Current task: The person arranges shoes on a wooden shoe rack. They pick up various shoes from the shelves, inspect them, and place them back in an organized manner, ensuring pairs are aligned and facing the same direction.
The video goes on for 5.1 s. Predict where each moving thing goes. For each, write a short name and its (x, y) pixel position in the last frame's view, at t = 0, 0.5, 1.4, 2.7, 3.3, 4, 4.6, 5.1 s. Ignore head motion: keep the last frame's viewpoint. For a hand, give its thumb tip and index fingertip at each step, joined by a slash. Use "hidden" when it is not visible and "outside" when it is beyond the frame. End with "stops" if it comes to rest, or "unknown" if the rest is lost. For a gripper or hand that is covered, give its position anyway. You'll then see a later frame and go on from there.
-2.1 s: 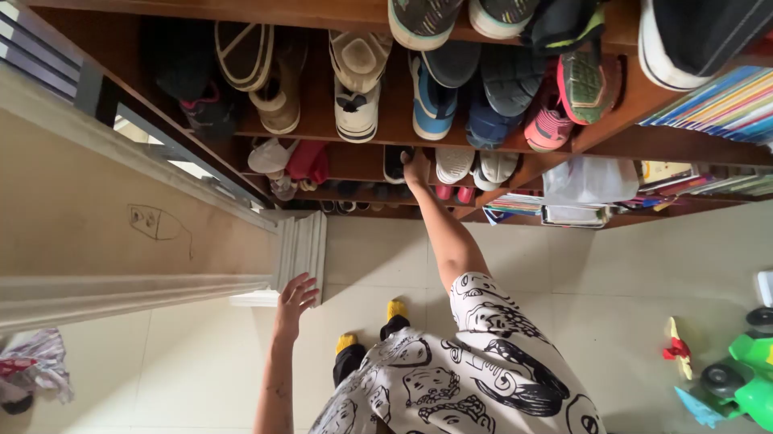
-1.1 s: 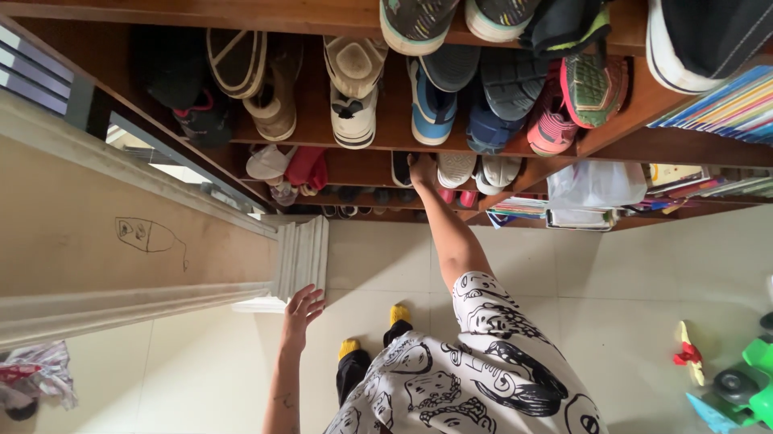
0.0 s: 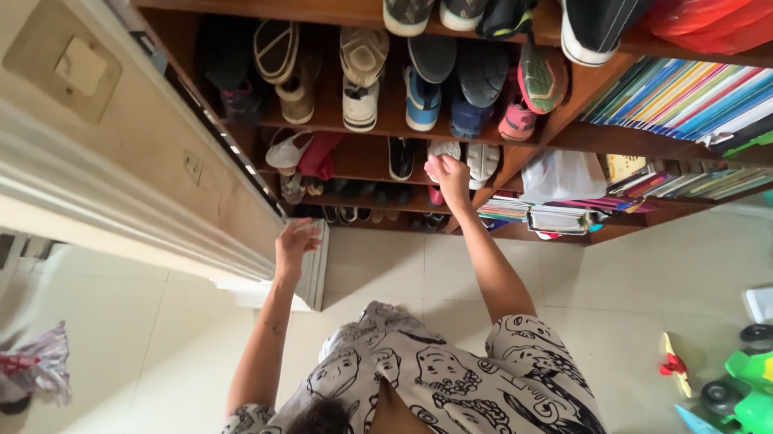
left hand: (308, 228)/(310, 218) (336, 195)/(338, 187) (409, 117)/(400, 99) (411, 111)/(406, 92) (409, 115)/(403, 95) (408, 114)/(402, 95) (404, 110)/(399, 94) (403, 117)/(400, 98)
right hand: (426, 157)/(427, 158) (422, 147)/(442, 125) (397, 113)/(441, 86) (402, 116)/(436, 89) stops

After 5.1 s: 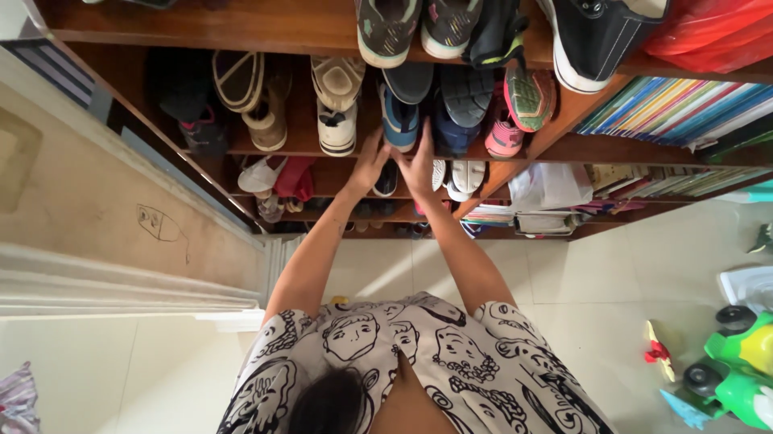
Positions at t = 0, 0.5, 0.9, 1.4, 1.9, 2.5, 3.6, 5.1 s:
left hand: (392, 142)/(386, 121) (324, 176)/(318, 163) (326, 153)/(305, 121) (335, 147)/(315, 116) (333, 141)/(315, 115) (334, 143)/(314, 117) (333, 147)/(312, 119) (328, 144)/(313, 113)
right hand: (388, 145)/(425, 117) (342, 196)/(362, 165) (317, 156)/(357, 107) (317, 153)/(353, 106) (318, 149)/(352, 103) (319, 151)/(351, 104) (317, 151)/(351, 108) (325, 144)/(349, 103)

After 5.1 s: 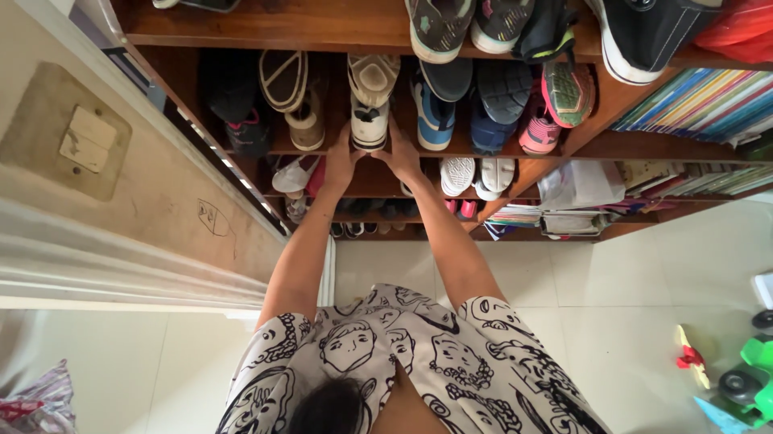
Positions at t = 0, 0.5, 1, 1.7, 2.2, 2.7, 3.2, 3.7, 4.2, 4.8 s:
navy blue sneaker: (492, 133) (492, 133) (492, 133) (506, 133) (518, 131) (525, 131) (536, 131) (547, 131) (558, 131) (577, 132)
left hand: (366, 149)/(353, 119) (362, 158)/(351, 125) (399, 210)/(397, 188) (487, 149)/(477, 122) (494, 145)/(478, 118) (491, 147)/(478, 118) (495, 149)/(481, 119) (494, 152)/(481, 120) (481, 148)/(480, 117) (475, 150)/(481, 119)
right hand: (364, 149)/(388, 109) (375, 167)/(390, 123) (464, 207)/(480, 181) (483, 146)/(527, 106) stops

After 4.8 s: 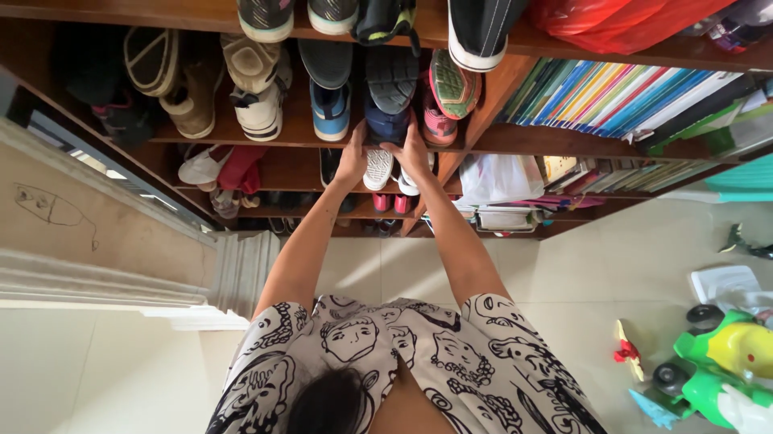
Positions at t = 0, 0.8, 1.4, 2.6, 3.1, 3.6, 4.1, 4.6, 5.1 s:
black high-top sneaker: (482, 30) (482, 30) (482, 30) (482, 30) (482, 30) outside (476, 2) (485, 54) (435, 165)
dark sneaker with gray treaded sole: (391, 80) (406, 79) (410, 80) (394, 73) stops
left hand: (364, 148)/(367, 114) (395, 90)/(374, 78) (404, 87)/(386, 71) (392, 114)/(383, 96) (354, 148)/(358, 132) (318, 171)/(322, 158) (308, 193)/(313, 180) (285, 224)/(290, 209) (253, 248)/(261, 234)
right hand: (379, 143)/(413, 104) (415, 89)/(435, 79) (423, 85)/(438, 75) (422, 111)/(435, 95) (469, 104)/(497, 72) (434, 56)/outside (485, 44)/(484, 29) (489, 107)/(485, 102) (434, 217)/(431, 210)

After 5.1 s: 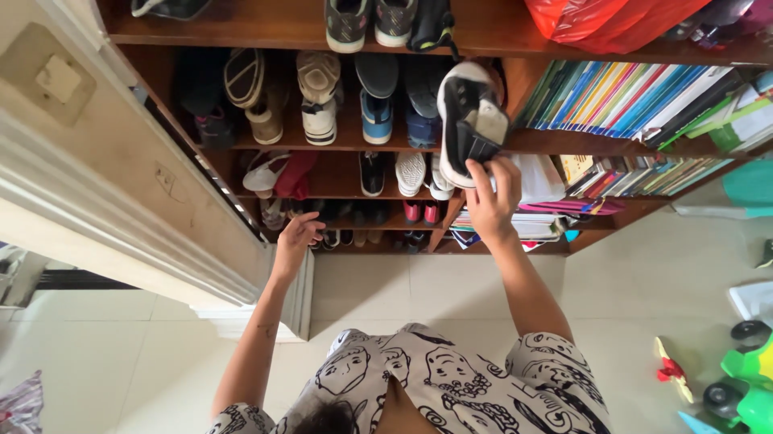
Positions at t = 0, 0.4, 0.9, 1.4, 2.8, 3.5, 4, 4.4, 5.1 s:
black high-top sneaker: (471, 124) (386, 206) (340, 246) (325, 260) (346, 191) (352, 162) (354, 167) (353, 172) (355, 175)
left hand: (312, 224)/(317, 214) (306, 252)/(305, 235) (325, 279)/(319, 257) (305, 293)/(305, 278) (330, 228)/(333, 228) (295, 252)/(300, 251) (297, 255)/(301, 254) (303, 256)/(308, 253) (305, 260)/(308, 256)
right hand: (472, 169)/(469, 162) (407, 191)/(415, 166) (355, 214)/(361, 190) (339, 261)/(349, 236) (360, 212)/(367, 203) (360, 157)/(364, 154) (365, 162)/(370, 160) (368, 163)/(372, 163) (349, 178)/(372, 164)

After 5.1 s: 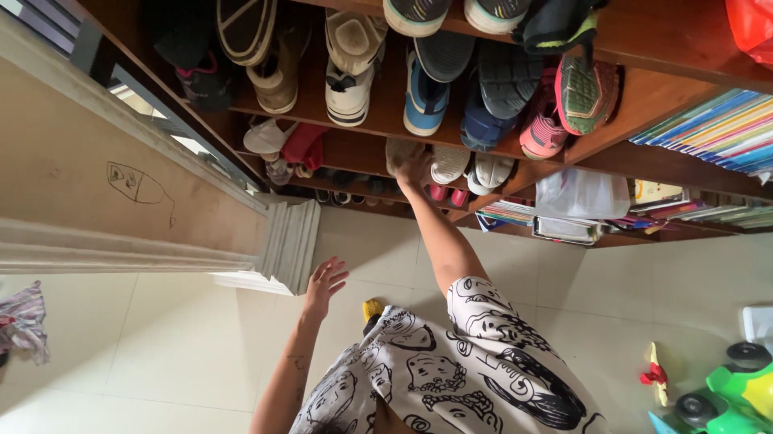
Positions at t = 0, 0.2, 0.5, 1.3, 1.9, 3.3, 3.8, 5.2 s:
black high-top sneaker: (402, 156) (402, 156) (405, 157) (401, 159) (402, 156) (415, 158) (411, 157) (423, 141)
left hand: (334, 263)/(337, 254) (328, 263)/(332, 255) (325, 265)/(327, 256) (321, 267)/(324, 258) (319, 280)/(321, 270) (414, 155)/(403, 144) (417, 156)/(407, 142) (316, 175)/(329, 183)
right hand: (392, 155)/(425, 142) (389, 162)/(425, 140) (391, 159)/(427, 141) (389, 170)/(427, 142) (403, 160)/(412, 165) (411, 165)/(413, 169) (412, 163)/(414, 167) (462, 148)/(457, 154)

